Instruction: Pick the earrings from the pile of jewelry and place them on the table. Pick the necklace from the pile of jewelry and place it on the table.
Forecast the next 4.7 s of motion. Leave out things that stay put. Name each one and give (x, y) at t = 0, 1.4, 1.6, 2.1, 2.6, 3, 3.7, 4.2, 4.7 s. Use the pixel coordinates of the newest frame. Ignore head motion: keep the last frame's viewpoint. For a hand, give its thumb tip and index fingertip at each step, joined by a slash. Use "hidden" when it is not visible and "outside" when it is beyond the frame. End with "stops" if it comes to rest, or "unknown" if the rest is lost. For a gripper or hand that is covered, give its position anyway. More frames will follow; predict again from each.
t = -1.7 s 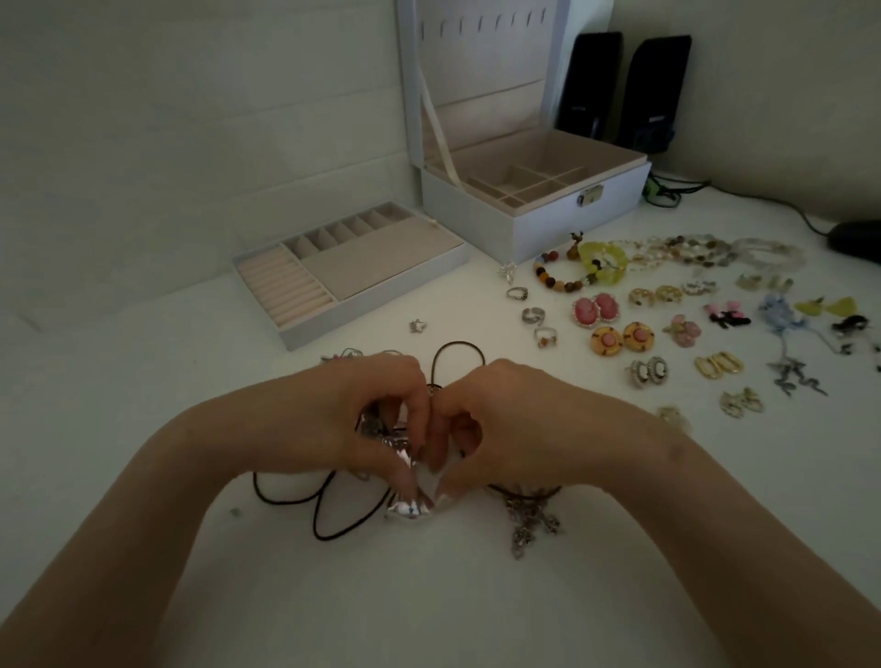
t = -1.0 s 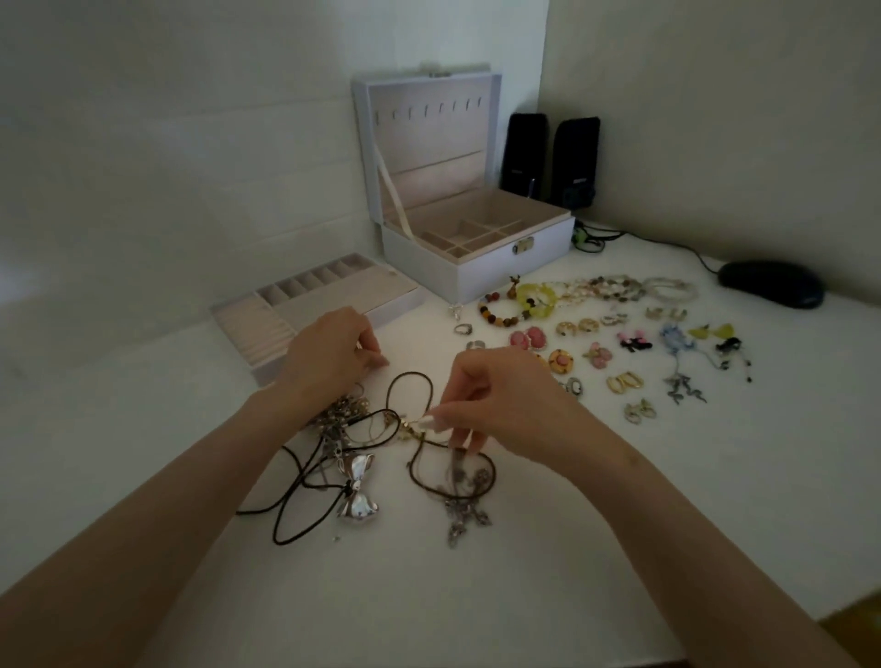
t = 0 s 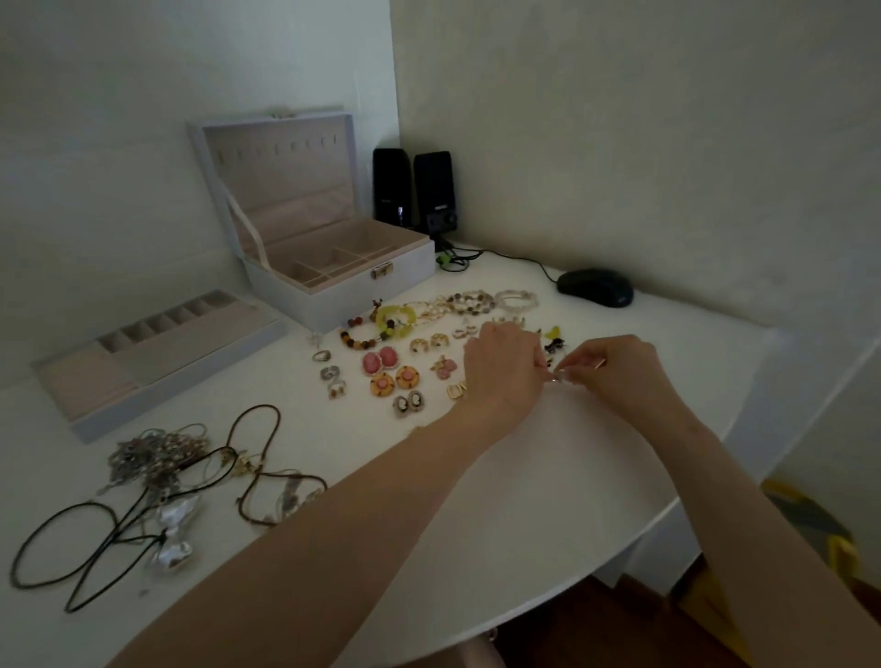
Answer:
small silver star earring: (549, 376) (521, 385) (521, 385) (521, 385) hidden hidden hidden hidden hidden
small silver star earring: (559, 375) (530, 380) (530, 380) (530, 380) hidden hidden hidden hidden hidden
tangle of black cord necklaces, pendants and silver chains: (172, 493) (166, 521) (147, 511) (99, 502) (115, 498) (68, 513) (64, 496) (40, 501) (50, 503)
silver chain necklace with pearl beads: (168, 450) hidden hidden (98, 452) (114, 448) (63, 466) (61, 456) (37, 455) (36, 444)
left hand: (555, 363)/(544, 360) (231, 518)/(219, 503) (186, 505)/(173, 497) (106, 466)/(100, 439) (18, 471)/(4, 455) (84, 472)/(86, 447) (40, 401)/(27, 404) (27, 390)/(28, 396) (37, 391)/(43, 403)
right hand: (561, 372)/(557, 371) (276, 515)/(256, 479) (255, 501)/(233, 471) (179, 475)/(151, 453) (146, 441)/(194, 396) (30, 491)/(58, 450) (55, 567)/(86, 403) outside/(45, 454) (65, 460)/(80, 438)

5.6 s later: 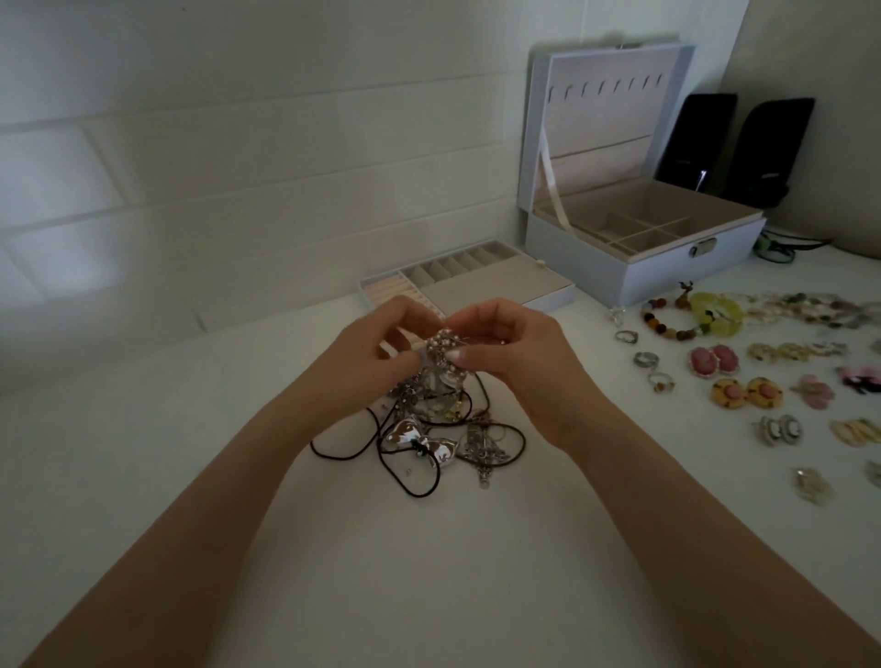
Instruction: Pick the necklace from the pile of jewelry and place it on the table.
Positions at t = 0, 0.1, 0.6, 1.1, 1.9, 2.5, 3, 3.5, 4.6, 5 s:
silver chain necklace with pearl beads: (440, 353) (445, 348) (439, 340) (458, 334) (471, 337) (466, 339) (462, 344) (476, 323) (442, 344) (439, 344)
left hand: (439, 352)/(443, 332) (445, 366)/(449, 342) (429, 339)/(422, 325) (430, 355)/(435, 337) (428, 328)/(426, 327) (448, 327)/(439, 337) (435, 327)/(433, 325) (449, 356)/(444, 362) (429, 342)/(424, 337) (421, 325)/(422, 324)
right hand: (449, 363)/(449, 328) (450, 360)/(451, 322) (441, 347)/(443, 330) (462, 329)/(466, 306) (471, 313)/(467, 293) (464, 319)/(460, 297) (462, 316)/(458, 302) (485, 314)/(477, 271) (447, 338)/(450, 328) (449, 350)/(461, 343)

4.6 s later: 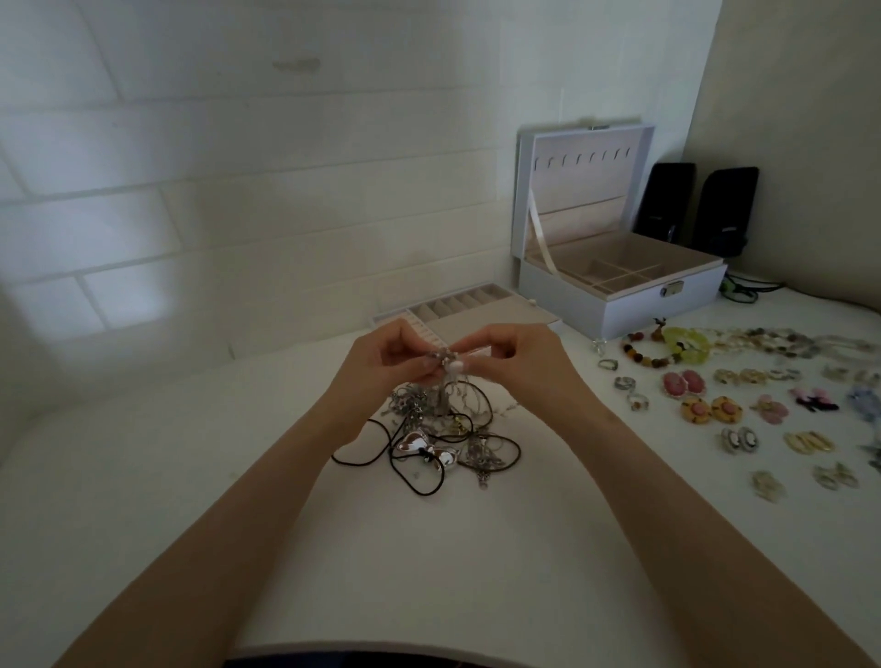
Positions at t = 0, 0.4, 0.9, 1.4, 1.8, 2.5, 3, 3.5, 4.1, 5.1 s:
silver chain necklace with pearl beads: (446, 365) (444, 365) (445, 361) (459, 359) (455, 360) (463, 355) (453, 358) (452, 358) (464, 373) (456, 359)
left hand: (435, 364)/(431, 359) (429, 350)/(429, 348) (419, 331)/(424, 348) (433, 366)/(449, 363) (453, 360)/(464, 374) (424, 336)/(428, 364) (431, 361)/(442, 345) (450, 357)/(453, 359) (461, 390)/(457, 394) (441, 350)/(440, 359)
right hand: (450, 360)/(452, 351) (452, 371)/(462, 364) (458, 367)/(455, 362) (465, 339)/(458, 328) (481, 348)/(464, 342) (469, 354)/(481, 353) (459, 363)/(458, 353) (459, 359)/(457, 356) (458, 352)/(462, 347) (461, 346)/(471, 351)

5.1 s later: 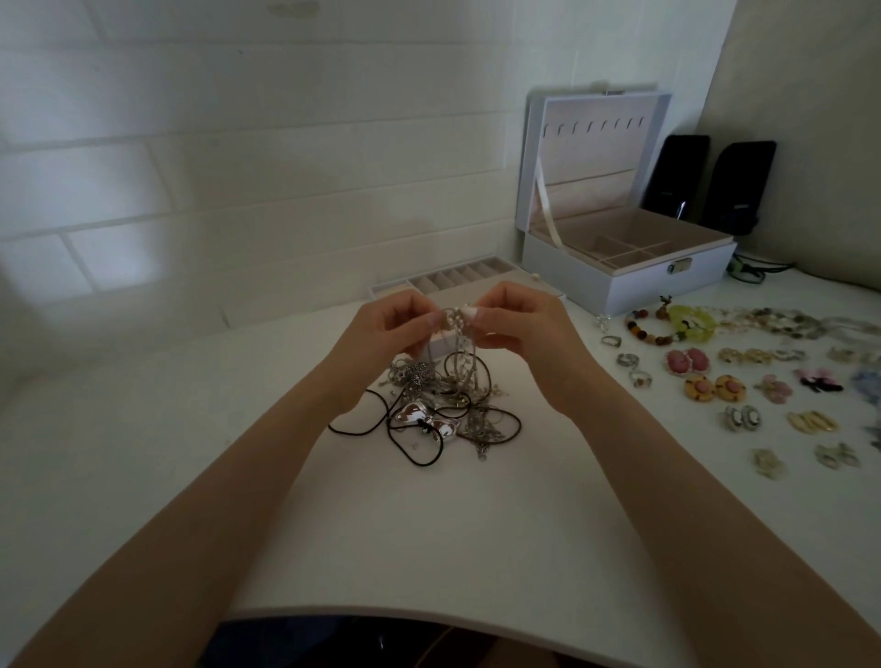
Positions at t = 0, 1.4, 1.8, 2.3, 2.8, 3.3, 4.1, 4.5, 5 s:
silver chain necklace with pearl beads: (458, 329) (453, 328) (454, 327) (456, 322) (458, 331) (458, 336) (465, 336) (477, 330) (456, 338)
left hand: (442, 320)/(441, 329) (446, 336)/(451, 339) (446, 334)/(444, 339) (443, 313)/(449, 321) (441, 317)/(448, 327) (461, 337)/(452, 323) (470, 353)/(440, 340) (472, 383)/(457, 364) (455, 335)/(453, 322)
right hand: (463, 316)/(474, 321) (459, 318)/(462, 324) (468, 314)/(470, 318) (465, 316)/(461, 317) (466, 326)/(463, 322) (460, 331)/(460, 325) (472, 328)/(474, 324) (490, 315)/(493, 310) (456, 329)/(453, 311)

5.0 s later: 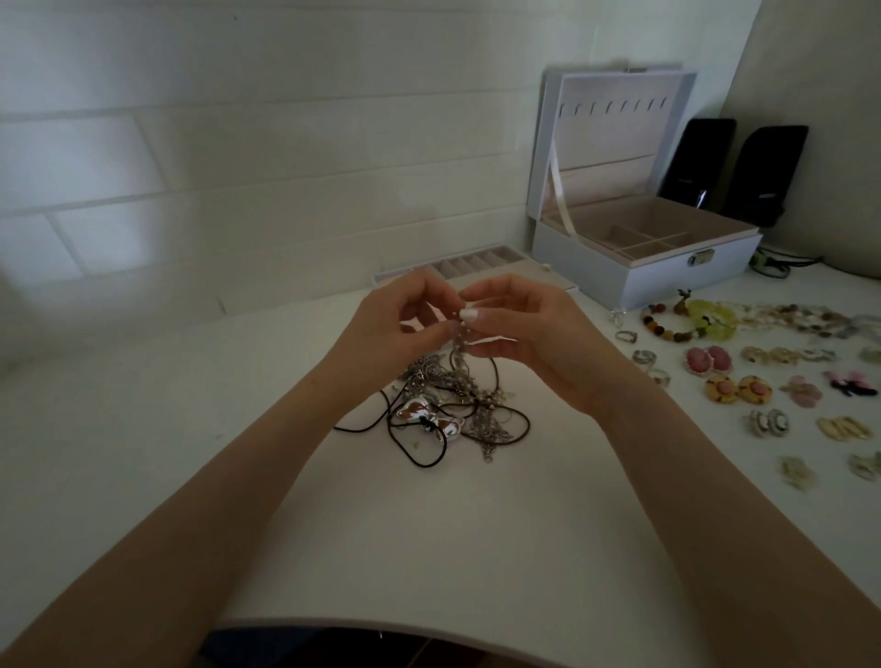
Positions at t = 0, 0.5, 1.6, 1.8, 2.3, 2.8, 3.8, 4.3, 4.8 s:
silver chain necklace with pearl beads: (463, 331) (470, 334) (484, 334) (474, 329) (464, 321) (478, 323) (486, 320) (471, 326) (482, 339)
left hand: (461, 328)/(460, 314) (463, 338)/(459, 319) (477, 339)/(467, 321) (481, 345)/(476, 327) (465, 327)/(450, 312) (458, 322)/(438, 322) (467, 322)/(460, 320) (460, 316)/(464, 328) (460, 324)/(460, 321)
right hand: (463, 322)/(460, 301) (475, 339)/(467, 306) (475, 320)/(478, 290) (478, 314)/(481, 285) (463, 331)/(464, 308) (482, 313)/(491, 316) (490, 284)/(488, 294) (466, 303)/(467, 305) (470, 325)/(474, 316)

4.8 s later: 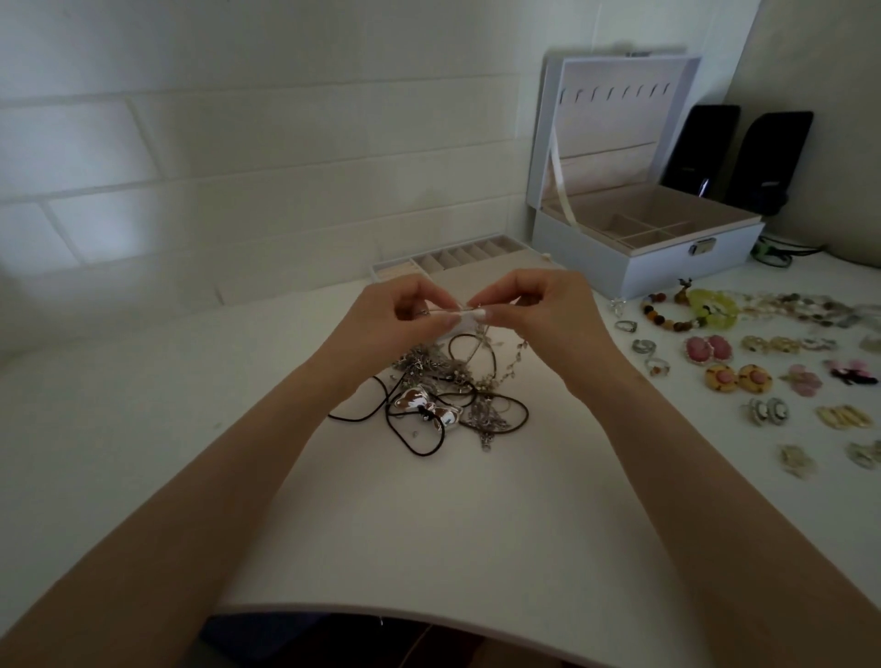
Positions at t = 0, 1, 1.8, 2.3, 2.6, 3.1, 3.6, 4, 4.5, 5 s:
silver chain necklace with pearl beads: (480, 328) (482, 315) (493, 312) (481, 321) (504, 329) (512, 317) (510, 359) (492, 361) (476, 352) (473, 349)
left hand: (459, 313)/(458, 310) (428, 303)/(454, 289) (435, 290)/(436, 297) (449, 298)/(451, 301) (459, 364)/(466, 350) (444, 337)/(445, 332) (441, 331)/(444, 325) (436, 291)/(435, 306) (422, 285)/(427, 296) (441, 288)/(439, 316)
right hand: (468, 314)/(472, 304) (483, 290)/(479, 255) (500, 280)/(484, 258) (466, 295)/(469, 307) (481, 284)/(485, 301) (498, 269)/(516, 286) (472, 284)/(458, 286) (468, 281)/(451, 290) (464, 295)/(440, 288) (455, 296)/(441, 306)

